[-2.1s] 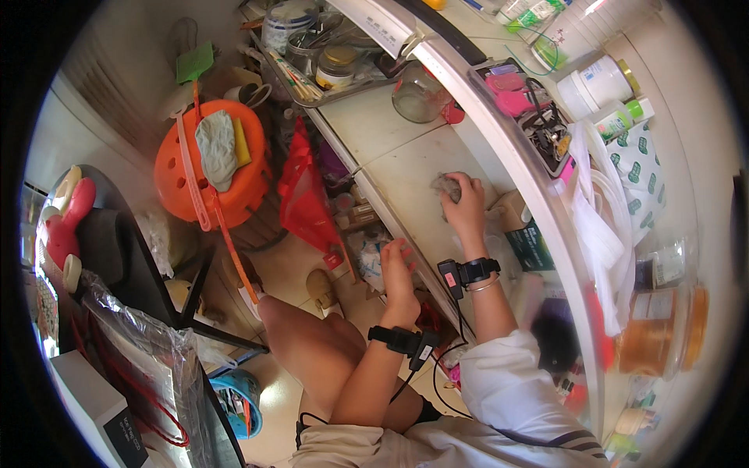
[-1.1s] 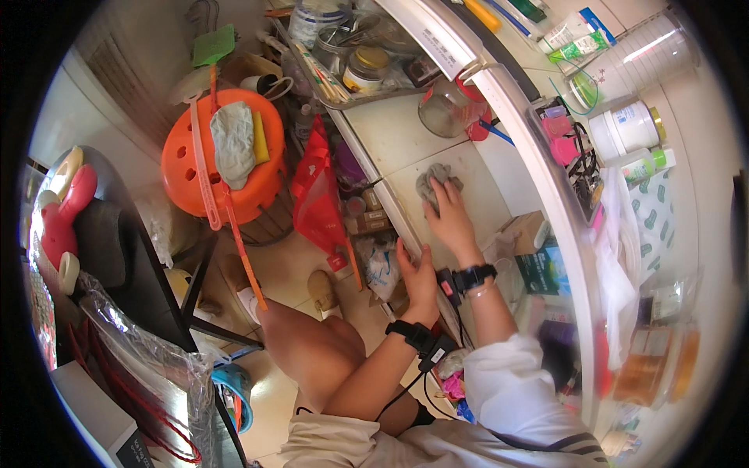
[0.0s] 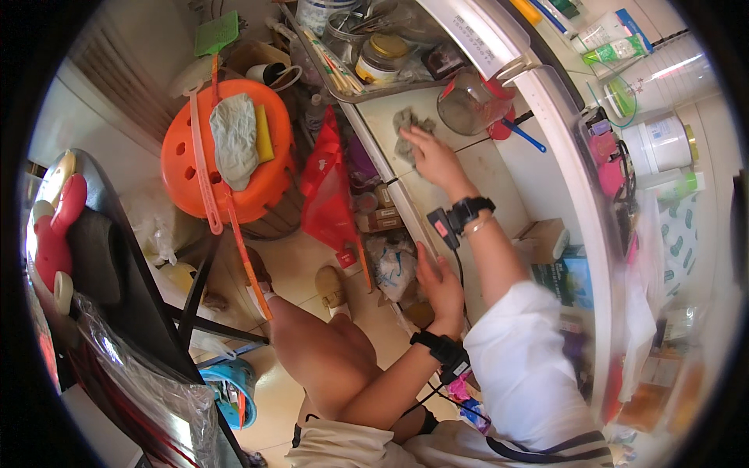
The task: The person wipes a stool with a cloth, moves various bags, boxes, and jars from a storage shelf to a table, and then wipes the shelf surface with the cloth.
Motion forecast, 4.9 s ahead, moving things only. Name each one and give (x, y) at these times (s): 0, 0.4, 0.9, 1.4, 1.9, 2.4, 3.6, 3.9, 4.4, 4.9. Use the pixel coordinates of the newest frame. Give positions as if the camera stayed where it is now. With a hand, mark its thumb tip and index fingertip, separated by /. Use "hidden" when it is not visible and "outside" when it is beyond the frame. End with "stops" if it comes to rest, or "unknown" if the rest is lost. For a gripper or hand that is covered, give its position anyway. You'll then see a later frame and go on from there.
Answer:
small grey cleaning cloth: (408, 131) (395, 147) (386, 139) (382, 132) (394, 150) (384, 116) (385, 135) (387, 132) (388, 122) (398, 123)
right hand: (415, 149)/(401, 132) (413, 166)/(390, 148) (406, 158)/(381, 141) (405, 150)/(374, 134) (413, 172)/(384, 153) (394, 133)/(365, 112) (402, 156)/(372, 136) (403, 152)/(375, 129) (397, 141)/(375, 119) (411, 138)/(391, 112)

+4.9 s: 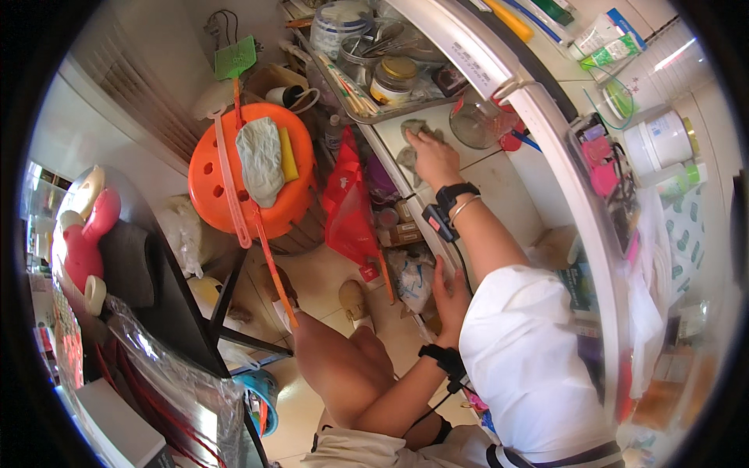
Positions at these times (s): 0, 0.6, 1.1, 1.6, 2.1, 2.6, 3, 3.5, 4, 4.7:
small grey cleaning cloth: (414, 140) (417, 158) (423, 131) (421, 156) (425, 134) (409, 160) (397, 136) (417, 173) (403, 135) (490, 177)
right hand: (428, 154)/(407, 130) (425, 177)/(409, 150) (429, 135)/(428, 115) (427, 173)/(426, 144) (434, 139)/(424, 113) (424, 182)/(392, 166) (405, 151)/(378, 130) (435, 193)/(401, 173) (403, 147)/(380, 128) (495, 191)/(483, 164)

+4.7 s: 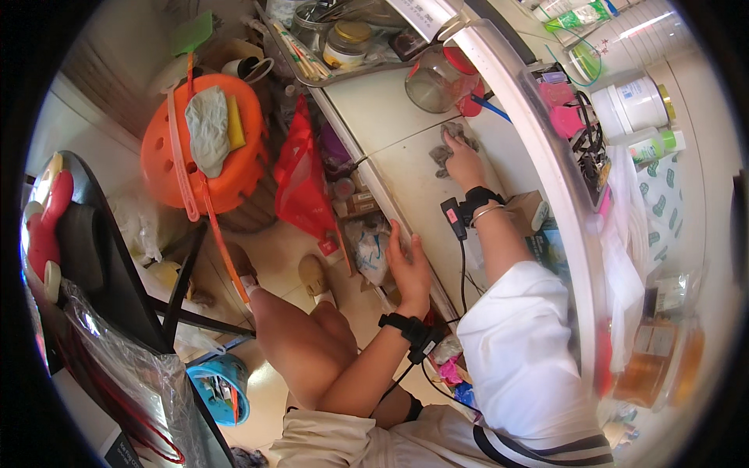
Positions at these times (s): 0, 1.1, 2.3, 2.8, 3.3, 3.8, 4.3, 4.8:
small grey cleaning cloth: (451, 144) (371, 129) (470, 149) (401, 161) (464, 141) (449, 163) (454, 136) (442, 134)
right hand: (456, 158)/(444, 130) (385, 150)/(354, 127) (475, 162)/(465, 134) (412, 182)/(384, 158) (469, 155)/(457, 127) (452, 178)/(442, 150) (458, 138)/(450, 113) (444, 148)/(434, 124)

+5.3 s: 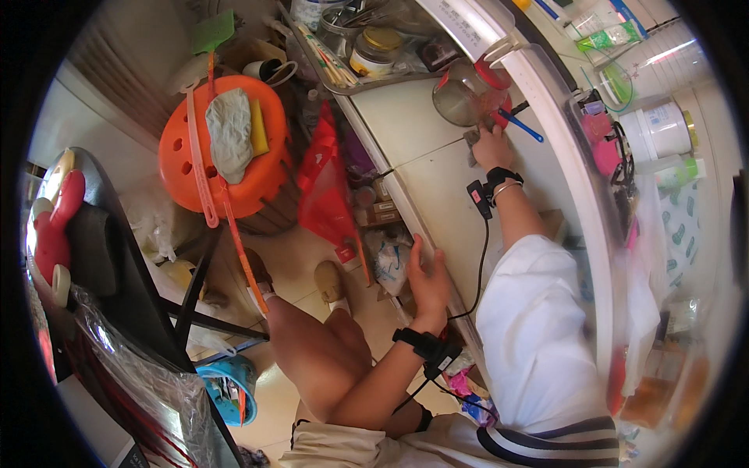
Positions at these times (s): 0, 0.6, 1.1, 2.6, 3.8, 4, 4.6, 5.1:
small grey cleaning cloth: (477, 140) (483, 154) (474, 141) (482, 153) (493, 166) (484, 150) (458, 164) (456, 151)
right hand: (482, 140)/(481, 122) (488, 163)/(486, 140) (478, 135)/(480, 115) (487, 151)/(486, 132) (498, 166)/(494, 144) (490, 152)/(486, 129) (462, 173)/(454, 149) (462, 153)/(452, 128)

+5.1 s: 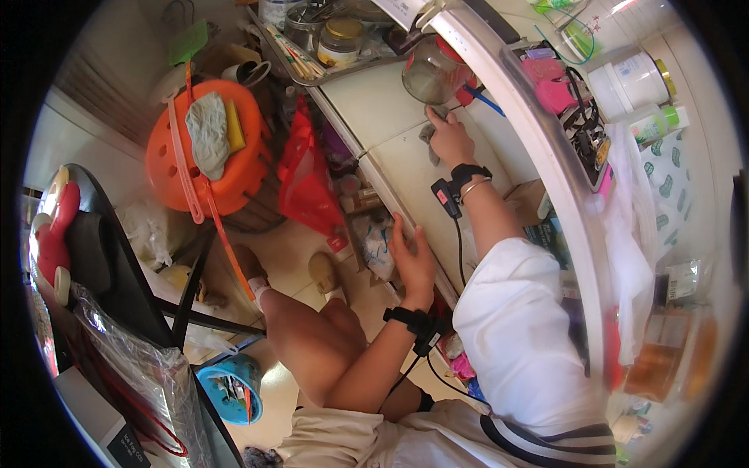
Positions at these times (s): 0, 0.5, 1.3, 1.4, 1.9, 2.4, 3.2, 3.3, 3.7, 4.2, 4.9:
small grey cleaning cloth: (433, 130) (418, 126) (412, 128) (407, 124) (396, 158) (405, 186) (407, 182) (405, 184) (376, 144) (407, 187) (389, 170)
right hand: (438, 132)/(427, 108) (423, 128)/(414, 105) (416, 129)/(409, 107) (411, 123)/(407, 101) (411, 174)/(387, 148) (421, 210)/(391, 186) (419, 207)/(390, 185) (422, 208)/(393, 186) (394, 166)/(367, 143) (425, 213)/(397, 186) (414, 193)/(386, 165)

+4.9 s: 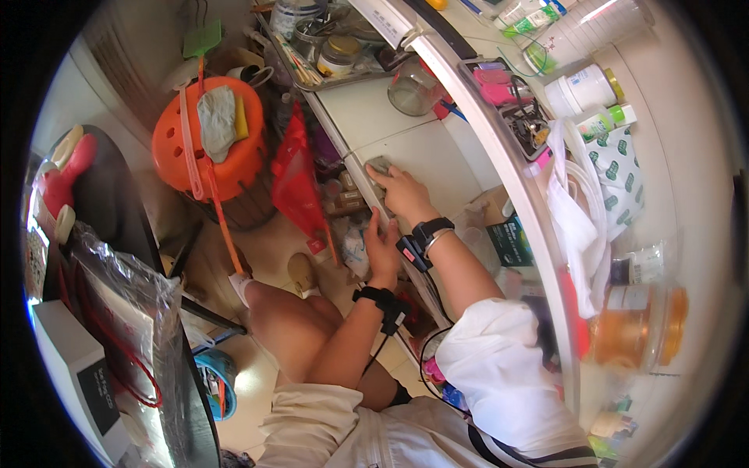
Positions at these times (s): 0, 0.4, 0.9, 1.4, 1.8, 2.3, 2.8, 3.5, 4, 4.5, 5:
small grey cleaning cloth: (378, 171) (394, 191) (375, 153) (397, 197) (406, 209) (391, 169) (399, 206) (403, 195) (406, 177) (405, 198) (390, 161)
left hand: (399, 225)/(381, 208) (396, 222)/(380, 206) (402, 233)/(385, 209) (384, 216)/(382, 206) (388, 217)/(385, 206) (390, 219)/(382, 207) unknown
right hand: (399, 193)/(376, 167) (411, 214)/(385, 190) (386, 170)/(364, 152) (408, 222)/(387, 194) (416, 235)/(399, 207) (400, 190)/(381, 162) (414, 231)/(391, 201) (412, 218)/(394, 190) (413, 197)/(398, 168) (413, 219)/(393, 191) (403, 176)/(383, 156)

